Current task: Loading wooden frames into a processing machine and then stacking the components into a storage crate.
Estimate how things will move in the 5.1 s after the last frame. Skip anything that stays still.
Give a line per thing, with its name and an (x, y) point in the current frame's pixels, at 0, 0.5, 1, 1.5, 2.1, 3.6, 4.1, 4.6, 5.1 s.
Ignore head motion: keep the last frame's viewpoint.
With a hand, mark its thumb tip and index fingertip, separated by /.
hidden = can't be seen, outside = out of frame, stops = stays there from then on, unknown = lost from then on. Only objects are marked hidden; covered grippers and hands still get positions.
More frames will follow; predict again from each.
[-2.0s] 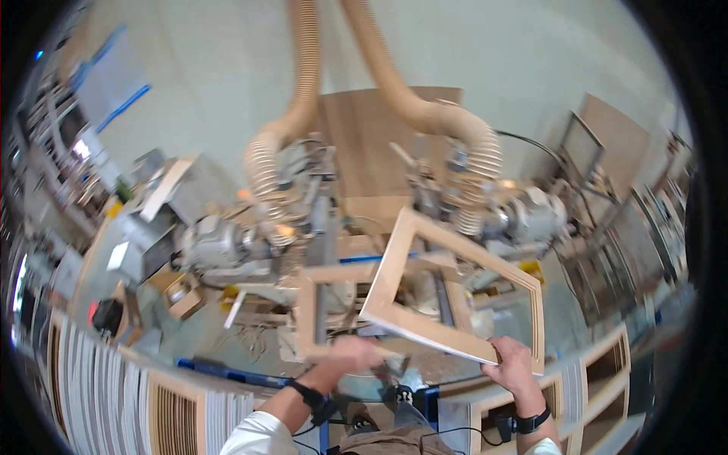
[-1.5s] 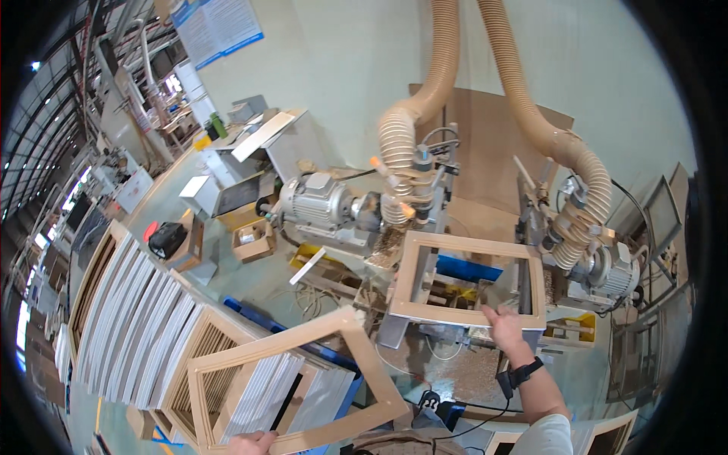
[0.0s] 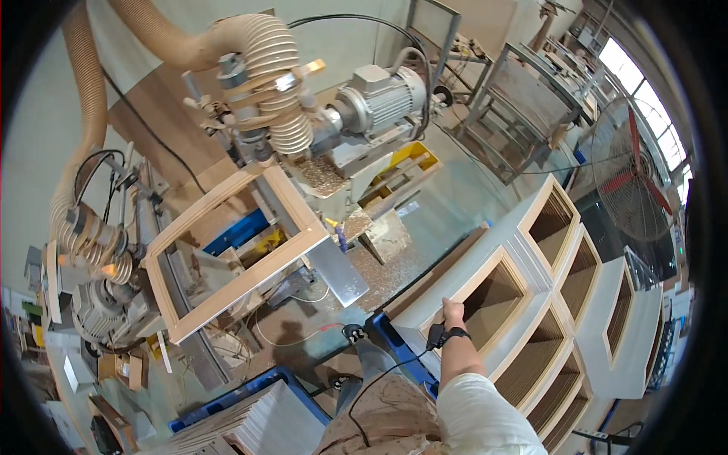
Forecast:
wooden frame: (231, 248) (228, 244) (243, 427) outside outside outside hidden hidden hidden
wooden frame: (483, 305) (469, 233) (227, 262) (223, 244) (218, 256) outside outside outside hidden
wooden frame: hidden hidden hidden hidden hidden (210, 257) (196, 268) (226, 254) (217, 247)
wooden frame: hidden hidden hidden hidden hidden hidden hidden (466, 312) (517, 224)
left hand: outside (257, 301)/(234, 281) outside outside outside outside outside (206, 454)/(170, 450) (262, 292)/(236, 269)
right hand: (445, 299)/(457, 303) (435, 314)/(440, 290) (289, 293)/(265, 280) (286, 262)/(262, 250) (436, 270)/(463, 268) (276, 272)/(250, 263) (277, 276)/(259, 243) (500, 336)/(516, 337) (512, 312)/(514, 289)

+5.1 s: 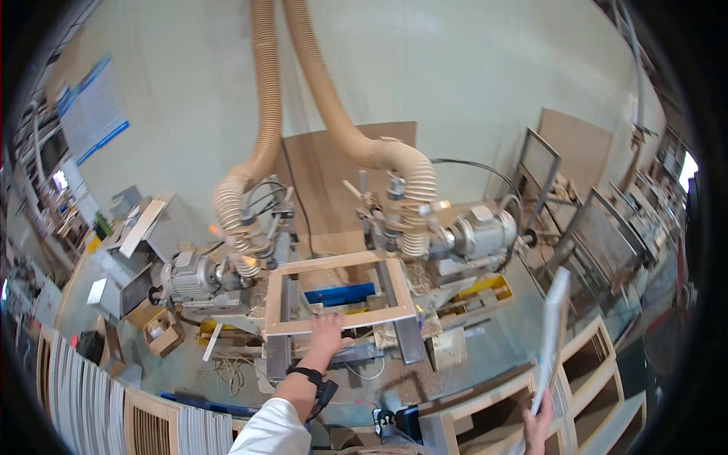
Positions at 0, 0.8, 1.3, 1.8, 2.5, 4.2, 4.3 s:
wooden frame: (338, 293) outside outside outside outside hidden hidden
wooden frame: (551, 341) (331, 297) (329, 298) (329, 298) (320, 317) (159, 418) (159, 418)
wooden frame: hidden hidden hidden (494, 421) (378, 321) (352, 294) (352, 294)
left hand: (350, 340)/(340, 316) outside outside (253, 378)/(245, 353) (337, 351)/(334, 340) (287, 380)/(283, 355) (305, 369)/(302, 344)
right hand: (527, 410)/(534, 392) (354, 327)/(340, 317) (393, 333)/(396, 311) outside (438, 369)/(433, 354) outside outside

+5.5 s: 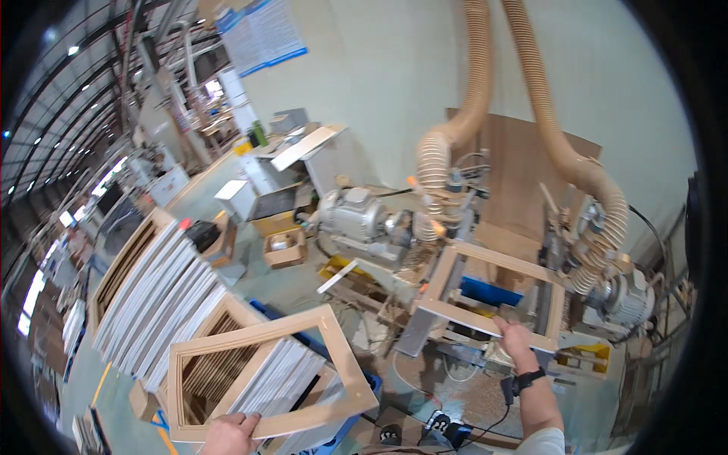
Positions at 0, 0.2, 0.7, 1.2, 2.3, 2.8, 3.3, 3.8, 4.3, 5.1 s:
wooden frame: (267, 378) (229, 371) (228, 356) (229, 350) (229, 350) hidden hidden hidden hidden hidden
wooden frame: (493, 296) (503, 295) (498, 292) (500, 294) (270, 379) (242, 351) (242, 351) (242, 351) (242, 351) hidden
wooden frame: hidden hidden hidden hidden (499, 295) (495, 294) (495, 294) (501, 295) (390, 376) (212, 354)
wooden frame: hidden hidden hidden hidden hidden hidden outside hidden (506, 312) (499, 294)
left hand: (260, 439)/(257, 420) (247, 423)/(234, 406) (240, 397)/(218, 375) (462, 346)/(474, 321) (265, 444)/(258, 431) (225, 400)/(202, 379) (367, 347)/(380, 322) (479, 343)/(485, 315) (351, 423)/(361, 411) (237, 403)/(213, 392)
right hand: (504, 337)/(498, 321) (505, 338)/(504, 318) (576, 444)/(586, 446) outside (497, 342)/(504, 321) (510, 343)/(525, 319) outside outside (514, 359)/(510, 342) (535, 353)/(546, 331)

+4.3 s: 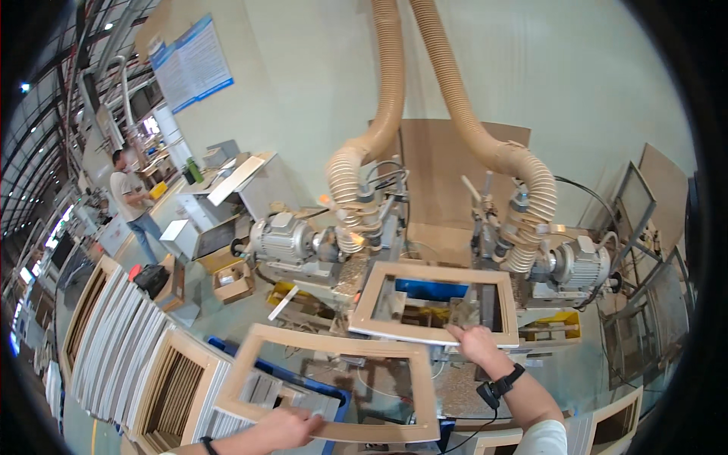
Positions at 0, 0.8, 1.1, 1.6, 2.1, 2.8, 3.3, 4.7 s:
wooden frame: (330, 384) (170, 392) (175, 385) (169, 376) (169, 376) (169, 376) hidden hidden
wooden frame: (436, 304) (428, 289) (428, 289) (429, 289) (416, 347) (200, 406) (166, 379) (166, 379)
wooden frame: hidden hidden hidden outside (533, 299) (426, 289) (428, 289) (358, 379)
left hand: (309, 435)/(315, 422) (204, 436)/(180, 430) (211, 408)/(192, 384) (408, 337)/(412, 311) (387, 386)/(394, 375) outside (164, 425)/(154, 409) (328, 424)/(332, 410)
right hand: (458, 345)/(449, 331) (480, 335)/(485, 313) (554, 448)/(567, 450) outside (533, 387)/(540, 367) (449, 326)/(438, 311) (486, 343)/(497, 326) (469, 358)/(462, 340)

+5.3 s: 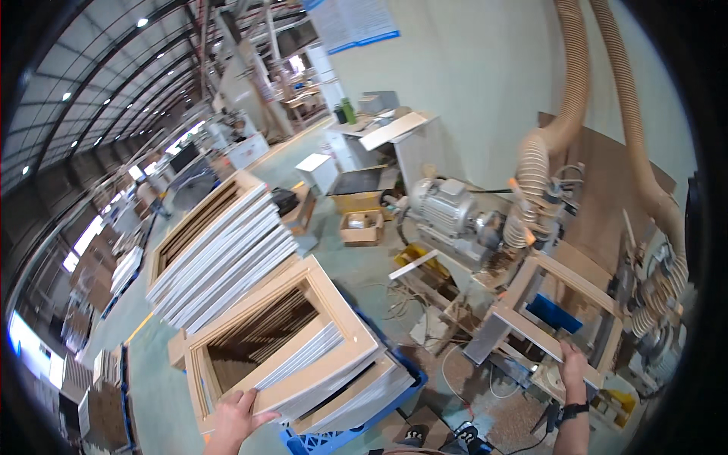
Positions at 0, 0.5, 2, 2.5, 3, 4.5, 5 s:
wooden frame: (279, 345) (286, 323) (263, 321) hidden hidden hidden hidden
wooden frame: (560, 316) (558, 309) (397, 359) (261, 333) hidden (287, 320) hidden
wooden frame: hidden hidden (560, 334) (562, 316) (557, 312) (380, 346) (275, 319)
left hand: (278, 414)/(257, 393) (272, 368)/(259, 344) (345, 417)/(359, 400) (271, 391)/(250, 370) unknown
right hand: (562, 362)/(563, 342) (595, 448)/(607, 445) (557, 384)/(558, 362) (562, 357)/(562, 339) unknown

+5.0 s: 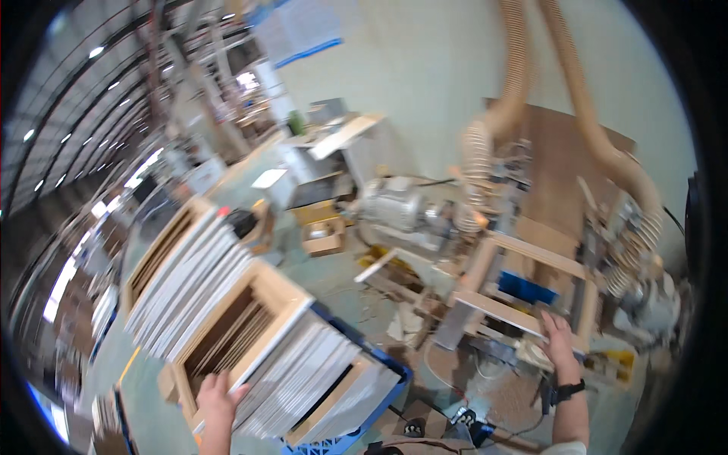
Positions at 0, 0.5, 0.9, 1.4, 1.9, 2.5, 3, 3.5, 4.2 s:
wooden frame: (528, 291) (499, 283) (504, 281) (485, 336) (283, 340) (231, 324) stops
wooden frame: hidden outside outside (577, 312) (525, 283) (519, 282) (519, 282) (523, 287) (461, 354)
wooden frame: hidden hidden hidden hidden hidden hidden outside outside (602, 340)
right hand: (542, 338)/(547, 315) outside outside (564, 409)/(581, 384) (535, 337)/(535, 315) (566, 363)/(580, 352) outside outside (573, 432)/(583, 420)

